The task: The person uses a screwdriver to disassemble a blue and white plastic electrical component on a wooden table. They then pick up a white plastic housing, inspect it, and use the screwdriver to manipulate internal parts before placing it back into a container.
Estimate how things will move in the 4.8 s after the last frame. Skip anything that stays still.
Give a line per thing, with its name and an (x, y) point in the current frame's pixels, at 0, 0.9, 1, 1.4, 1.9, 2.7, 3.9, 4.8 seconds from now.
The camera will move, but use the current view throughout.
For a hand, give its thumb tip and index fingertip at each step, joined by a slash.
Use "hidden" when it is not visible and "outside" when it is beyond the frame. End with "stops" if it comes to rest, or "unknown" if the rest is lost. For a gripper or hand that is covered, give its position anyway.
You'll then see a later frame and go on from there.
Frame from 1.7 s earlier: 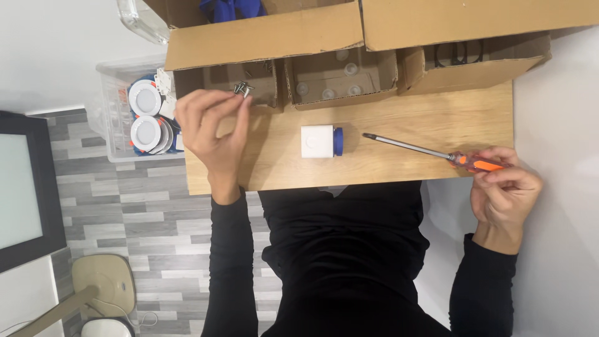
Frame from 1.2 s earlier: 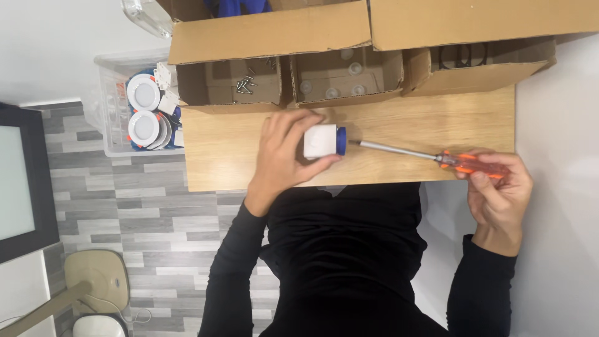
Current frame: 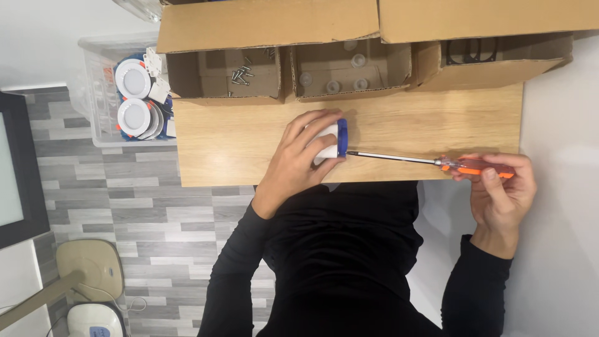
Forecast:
orange-handled screwdriver: (431, 162) (425, 161) (425, 161) (426, 162) (422, 168) stops
blue socket with hinged lid and black back: (343, 138) (343, 138) (343, 138) (344, 139) (345, 140) (346, 141) (343, 148) (343, 154)
white square plastic housing: (325, 141) (324, 140) (323, 140) (324, 140) (324, 141) (325, 143) (322, 147) (323, 153)
left hand: (348, 156)/(337, 143) (347, 155)/(346, 142) (346, 155)/(347, 142) (346, 156)/(347, 143) (346, 157)/(349, 146) (343, 157)/(350, 146) (342, 160)/(349, 149) (345, 165)/(347, 154)
right hand: (487, 169)/(488, 162) (478, 165)/(474, 159) (479, 164)/(474, 160) (481, 165)/(474, 161) (483, 166)/(458, 170) (452, 183)/(463, 172) (462, 167)/(455, 176) (459, 178)/(465, 174)

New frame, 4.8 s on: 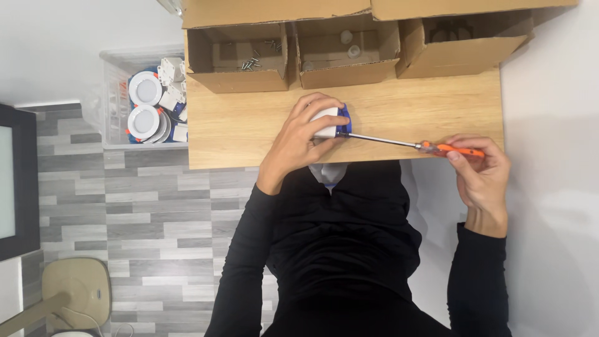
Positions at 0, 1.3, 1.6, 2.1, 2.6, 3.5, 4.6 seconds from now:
orange-handled screwdriver: (416, 145) (416, 147) (415, 146) (417, 145) (416, 146) (423, 144) (403, 113)
left hand: (345, 137)/(347, 124) (344, 135)/(346, 124) (343, 134)/(345, 123) (336, 134)/(344, 124) (334, 134)/(343, 126) (341, 128)/(340, 126) (345, 143)/(350, 103)
right hand: (451, 153)/(457, 148) (450, 156)/(456, 149) (446, 154)/(447, 141) (448, 157)/(456, 153) (450, 149)/(449, 149) (454, 159)/(465, 160) (417, 124)/(420, 112)

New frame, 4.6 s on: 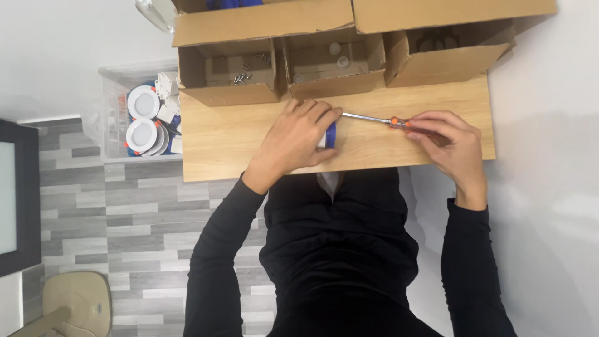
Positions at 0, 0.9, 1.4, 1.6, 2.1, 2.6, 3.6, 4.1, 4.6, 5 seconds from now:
orange-handled screwdriver: (391, 122) (391, 121) (401, 121) (401, 121) (401, 121) (401, 121) (395, 116) (496, 58) (440, 1) outside
blue socket with hinged lid and black back: (330, 134) (328, 134) (358, 153) (365, 155) (349, 127) (235, 34) outside outside outside outside
thin black rubber gasket: hidden hidden hidden (373, 152) (399, 141) (460, 43) hidden hidden hidden hidden
left hand: (336, 153)/(339, 114) (341, 151)/(339, 119) (366, 185)/(367, 146) (370, 184)/(373, 149) (364, 153)/(354, 116) (243, 103)/outside outside outside outside outside
right hand: (406, 132)/(408, 121) (403, 136)/(412, 120) (380, 144)/(375, 128) (381, 139)/(378, 133) (430, 130)/(427, 137) (492, 50)/(485, 50) (403, 114)/(376, 103) (482, 55)/(487, 34) outside/(393, 10) outside

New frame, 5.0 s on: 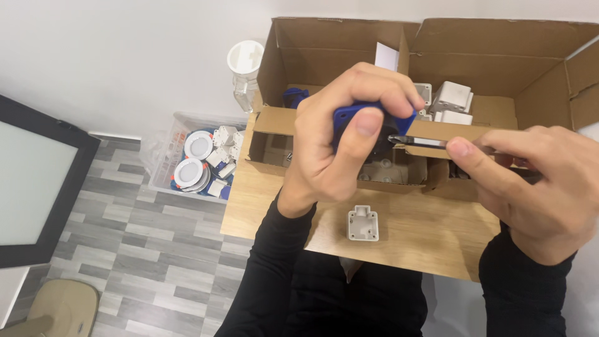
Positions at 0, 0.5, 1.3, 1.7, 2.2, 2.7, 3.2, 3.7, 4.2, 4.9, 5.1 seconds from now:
orange-handled screwdriver: (501, 153) (512, 132) (491, 128) (485, 135) (490, 132) (458, 153) (482, 149) (469, 139) (467, 134) (590, 114) (598, 120)
blue socket with hinged lid and black back: (373, 129) (389, 105) (364, 92) (372, 96) (373, 89) (359, 108) (374, 104) (365, 95) (361, 90) (402, 75) (414, 88)
left hand: (374, 110)/(407, 114) (399, 68)/(419, 97) (360, 65)/(390, 72) (374, 58)/(402, 82) (375, 53)/(396, 74) (363, 86)/(390, 96) (372, 70)/(402, 87) (366, 58)/(390, 81) (365, 67)/(387, 69) (413, 107)/(415, 30) (436, 134)/(409, 39)
right hand: (481, 133)/(453, 145) (508, 108)/(451, 132) (462, 102)/(438, 106) (490, 115)/(422, 123) (460, 110)/(417, 116) (414, 154)/(401, 130) (473, 128)/(420, 137) (456, 123)/(399, 127) (424, 133)/(415, 112) (595, 102)/(559, 85) outside/(572, 85)

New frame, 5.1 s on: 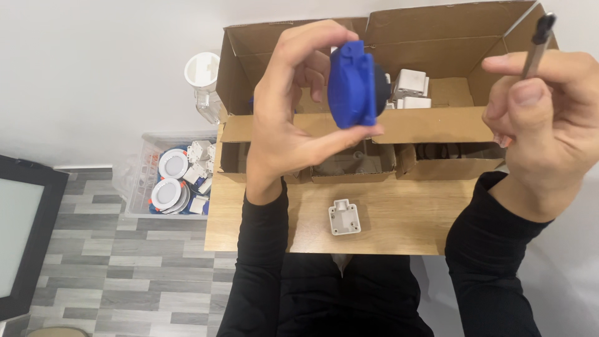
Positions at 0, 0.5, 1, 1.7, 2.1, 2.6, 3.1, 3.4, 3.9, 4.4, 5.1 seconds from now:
orange-handled screwdriver: (522, 94) (493, 113) (485, 129) (455, 135) (457, 132) (502, 115) (505, 84) (450, 142) (428, 151) (486, 101) (422, 155)
blue socket with hinged lid and black back: (357, 85) (376, 107) (359, 87) (387, 102) (390, 110) (392, 118) (390, 124) (376, 118) (378, 121) (369, 116) (372, 119)
left hand: (386, 125)/(341, 39) (410, 156)/(377, 62) (397, 118)/(379, 22) (383, 138)/(408, 45) (372, 92)/(405, 52) (371, 93)/(424, 87) (381, 97)/(429, 89) (356, 82)/(402, 78) (365, 98)/(406, 74) (347, 80)/(400, 87) (350, 94)/(392, 70)
right hand: (526, 80)/(501, 63) (454, 97)/(452, 86) (412, 140)/(441, 83) (382, 107)/(419, 87) (386, 133)/(414, 92) (490, 130)/(432, 104) (490, 93)/(428, 83) (394, 165)/(407, 103) (366, 131)/(404, 109) (464, 94)/(431, 88) (366, 146)/(398, 104)

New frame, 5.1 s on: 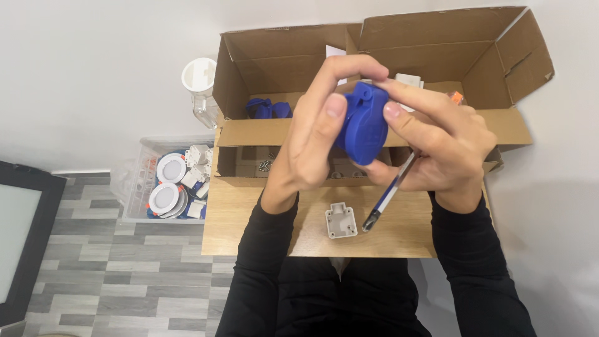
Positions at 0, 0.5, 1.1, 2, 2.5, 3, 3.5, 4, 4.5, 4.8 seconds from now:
orange-handled screwdriver: (414, 157) (429, 144) (458, 149) (458, 154) (456, 157) (466, 155) (462, 160) (451, 151) (358, 227) (352, 217)
blue socket with hinged lid and black back: (363, 123) (362, 113) (378, 122) (386, 111) (377, 118) (387, 111) (382, 119) (344, 101) (272, 63) (287, 69)
left hand: (339, 98)/(381, 75) (380, 147)/(376, 61) (381, 125)/(400, 89) (375, 118)/(380, 89) (380, 153)/(371, 89) (398, 164)/(377, 67) (386, 145)/(382, 91) (363, 112)/(352, 76) (273, 59)/(266, 33) (315, 80)/(296, 61)
right hand: (359, 149)/(389, 108) (373, 151)/(395, 102) (404, 121)/(414, 88) (403, 126)/(420, 95) (408, 114)/(421, 102) (415, 121)/(433, 93) (415, 138)/(419, 85) (391, 118)/(403, 93) (340, 242)/(330, 221) (351, 229)/(326, 212)

